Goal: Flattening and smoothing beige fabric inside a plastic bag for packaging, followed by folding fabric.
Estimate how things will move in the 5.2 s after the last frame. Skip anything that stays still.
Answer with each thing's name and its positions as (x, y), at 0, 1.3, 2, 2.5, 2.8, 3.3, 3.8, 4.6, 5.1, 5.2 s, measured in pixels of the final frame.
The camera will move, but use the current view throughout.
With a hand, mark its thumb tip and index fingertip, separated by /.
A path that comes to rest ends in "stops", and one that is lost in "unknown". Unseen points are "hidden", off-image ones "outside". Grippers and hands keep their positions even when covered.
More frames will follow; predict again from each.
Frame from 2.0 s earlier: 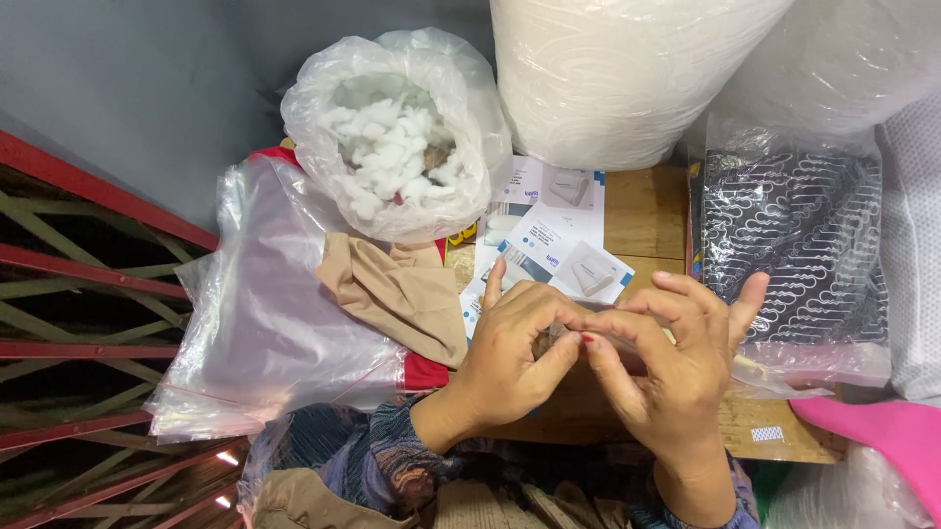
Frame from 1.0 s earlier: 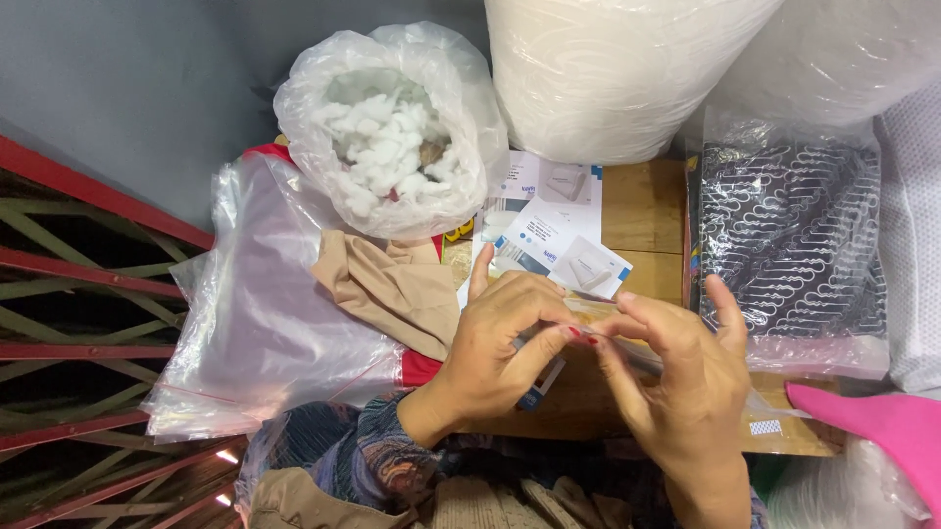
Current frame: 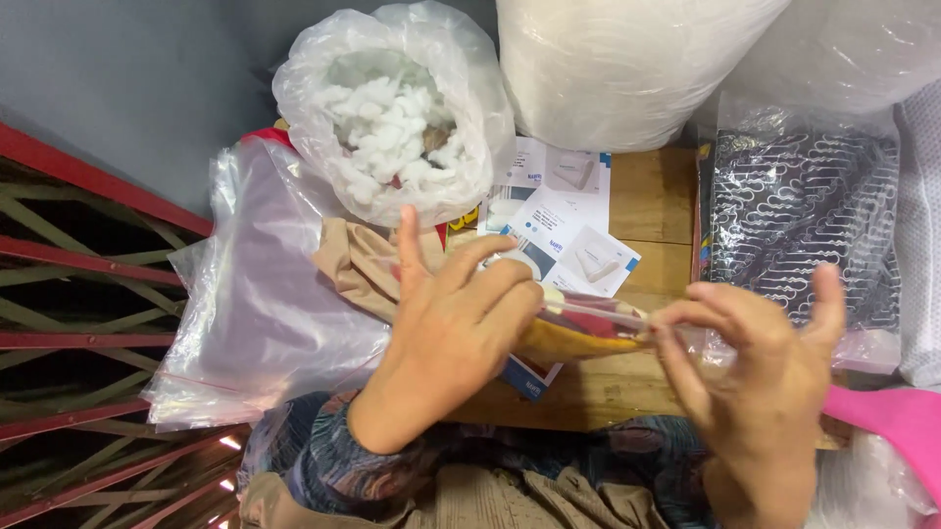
yellow and maroon patterned fabric in clear zip bag: (559, 326) (517, 265) (511, 277) (509, 282) (515, 292) (569, 299) (531, 306) (545, 270) (537, 268) (537, 272)
left hand: (533, 292)/(529, 296) (500, 365)/(490, 325) (517, 254)/(514, 219) (516, 255)/(510, 220) (499, 254)/(468, 220) (491, 276)/(480, 253) (432, 227)/(449, 235) (544, 297)/(535, 262) (531, 293)/(521, 256) (532, 294)/(521, 257)
right hand: (663, 317)/(711, 281) (631, 376)/(633, 347) (524, 251)/(534, 219) (529, 249)/(538, 219) (561, 274)/(572, 265) (661, 299)/(660, 268) (606, 289)/(616, 243) (554, 286)/(568, 250) (537, 285)/(549, 248) (537, 284)/(548, 248)

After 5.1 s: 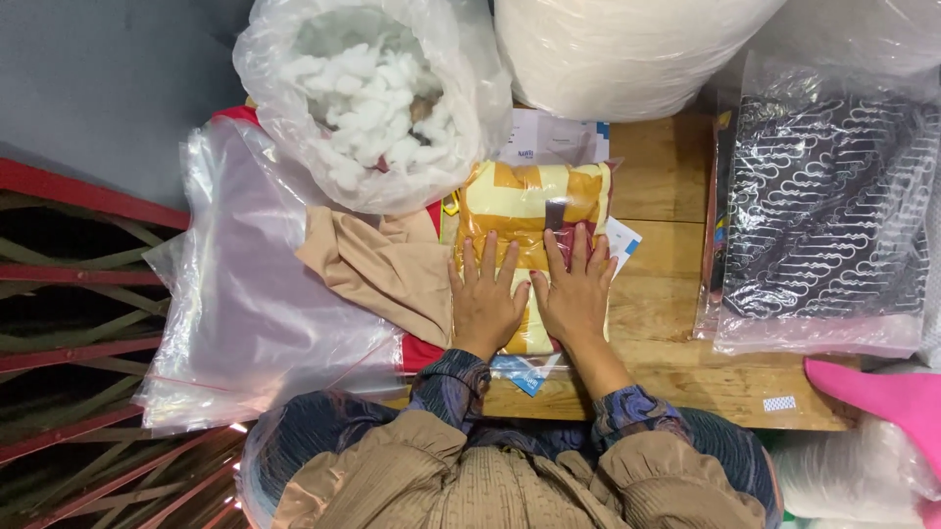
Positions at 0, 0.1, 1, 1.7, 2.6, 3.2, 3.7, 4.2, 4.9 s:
yellow and maroon patterned fabric in clear zip bag: (532, 256) (533, 260) (523, 292) (539, 286) (546, 276) (550, 264) (550, 269) (548, 259) (560, 267)
left hand: (526, 283)/(515, 243) (527, 284)/(515, 244) (532, 328)/(526, 294) (494, 212)/(455, 195) (486, 358)/(489, 319) (535, 308)/(542, 273) (562, 242)/(566, 209) (551, 224)/(553, 190) (530, 351)/(530, 317)
right hand: (533, 273)/(546, 233) (533, 272)/(545, 232) (571, 313)/(583, 284) (601, 211)/(619, 207) (608, 357)/(601, 321) (541, 304)/(554, 267) (565, 240)/(578, 208) (556, 219)/(565, 187) (623, 336)/(634, 306)

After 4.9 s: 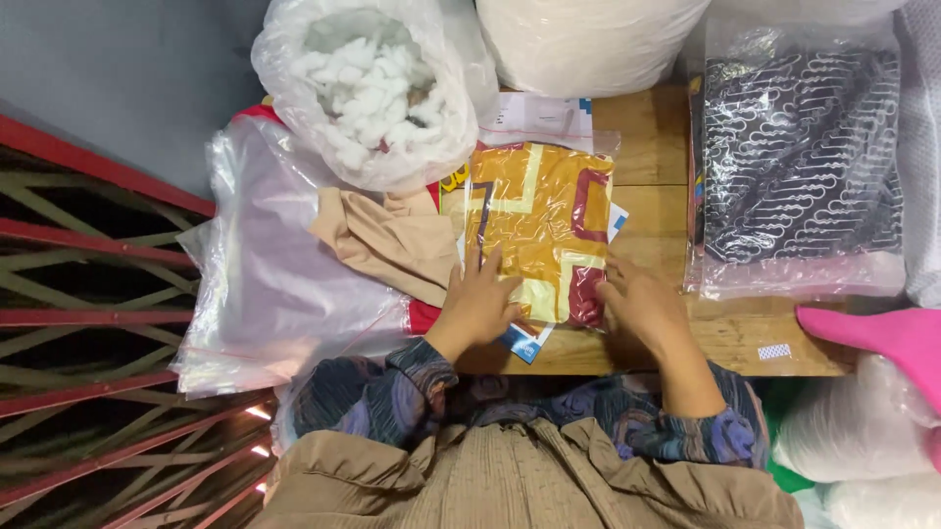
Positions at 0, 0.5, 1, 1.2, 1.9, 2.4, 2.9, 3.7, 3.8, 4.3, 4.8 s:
yellow and maroon patterned fabric in clear zip bag: (538, 232) (530, 240) (539, 229) (553, 219) (575, 201) (598, 239) (543, 248) (534, 255) (537, 252) (536, 248) (528, 252)
left hand: (518, 309)/(517, 281) (524, 337)/(526, 286) (519, 311)/(529, 259) (518, 272)/(534, 242) (499, 237)/(482, 202) (520, 270)/(523, 264) (529, 291)/(525, 239) (531, 292)/(517, 255) (527, 273)/(514, 236) (536, 207)/(531, 180) (534, 220)/(526, 189)
right hand: (599, 286)/(609, 263) (580, 294)/(594, 298) (587, 271)/(600, 278) (610, 254)/(622, 247) (630, 224)/(656, 219) (728, 206)/(779, 179) (551, 253)/(561, 216) (547, 260)/(551, 218) (559, 244)/(566, 199) (545, 208)/(551, 177) (557, 217)/(563, 186)

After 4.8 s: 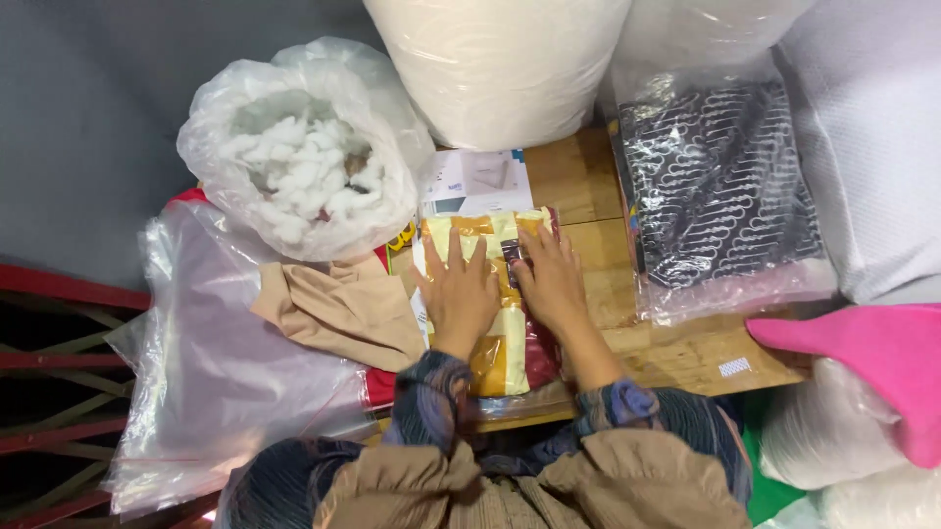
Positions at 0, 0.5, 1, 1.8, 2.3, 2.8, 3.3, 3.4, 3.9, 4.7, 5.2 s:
yellow and maroon patterned fabric in clear zip bag: (493, 303) (495, 299) (502, 303) (493, 305) (498, 294) (487, 291) (510, 274) (559, 241) (698, 171) (701, 168) (728, 171)
left hand: (493, 272)/(483, 241) (500, 338)/(491, 302) (504, 332)/(496, 309) (494, 288)/(482, 253) (501, 331)/(490, 297) (439, 325)/(425, 323) (450, 293)/(452, 300) (519, 261)/(495, 249) (691, 194)/(668, 157) (755, 149)/(749, 112) (480, 331)/(468, 302)
right hand: (517, 264)/(521, 232) (504, 327)/(515, 289) (521, 324)/(522, 292) (521, 291)/(526, 258) (507, 330)/(514, 294) (553, 320)/(566, 311) (627, 293)/(626, 285) (705, 262)/(704, 251) (799, 201)/(840, 177) (770, 165)/(798, 133) (598, 262)/(596, 232)

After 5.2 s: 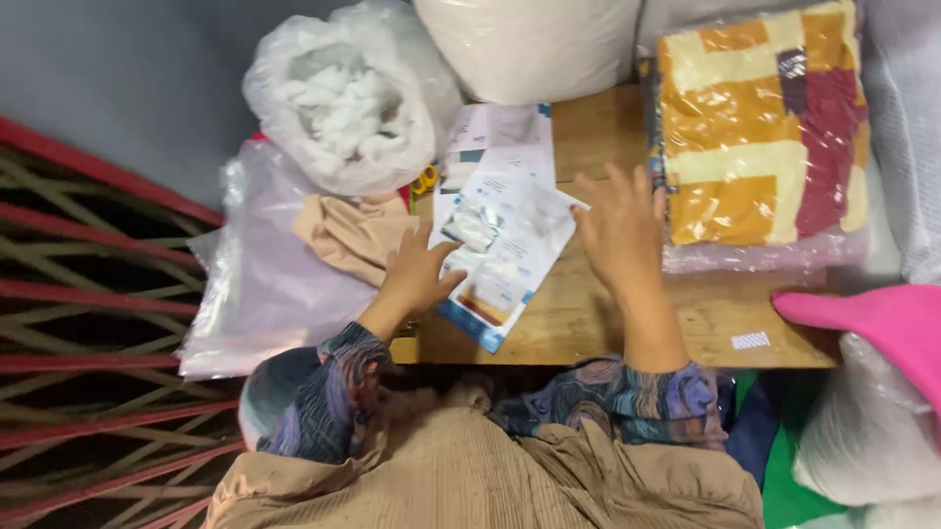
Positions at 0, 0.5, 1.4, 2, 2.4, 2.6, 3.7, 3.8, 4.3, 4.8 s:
beige zippered fabric cover: (353, 235) (346, 237) (403, 255) (410, 243) (449, 234) (450, 231) (420, 206) (432, 210) (418, 195) (426, 225)
left hand: (463, 275)/(458, 248) (402, 275)/(395, 270) (342, 204)/(384, 202) (382, 224)/(395, 212) (380, 218)/(386, 205) (370, 216)/(377, 206) (390, 231)/(383, 204) (404, 242)/(399, 227) (341, 234)/(338, 237) (443, 260)/(445, 245)
right hand: (576, 212)/(576, 181) (425, 285)/(430, 256) (442, 257)/(446, 214) (450, 259)/(449, 250) (510, 207)/(518, 198) (520, 201)/(530, 185) (479, 231)/(478, 218) (498, 201)/(497, 197) (497, 197)/(506, 187) (480, 234)/(476, 230)

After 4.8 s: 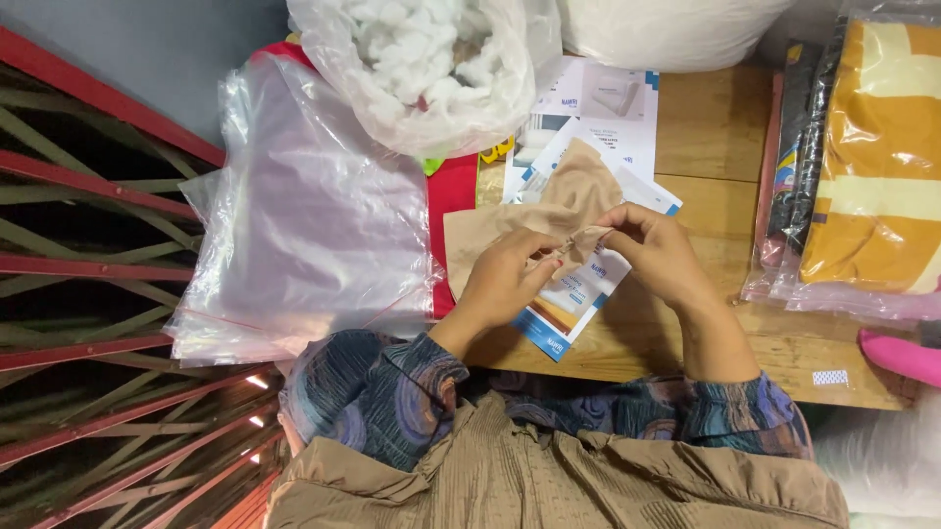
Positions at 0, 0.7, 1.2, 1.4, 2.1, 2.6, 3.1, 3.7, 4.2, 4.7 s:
beige zippered fabric cover: (544, 220) (531, 224) (526, 221) (526, 219) (556, 219) (580, 214) (576, 221) (585, 221) (582, 214) (566, 237)
left hand: (557, 265)/(560, 246) (552, 261)/(553, 251) (550, 264)/(546, 262) (547, 264)/(542, 263) (529, 266)/(528, 270) (479, 245)/(477, 252) (519, 268)/(509, 262) (514, 224)/(526, 213) (492, 233)/(512, 233) (515, 258)/(525, 245)
right hand: (604, 238)/(596, 231) (584, 232)/(586, 227) (565, 246)/(567, 214) (561, 253)/(555, 220) (619, 234)/(620, 230) (681, 212)/(683, 206) (657, 241)/(656, 225) (644, 230)/(648, 219) (666, 219)/(661, 206) (619, 275)/(588, 262)

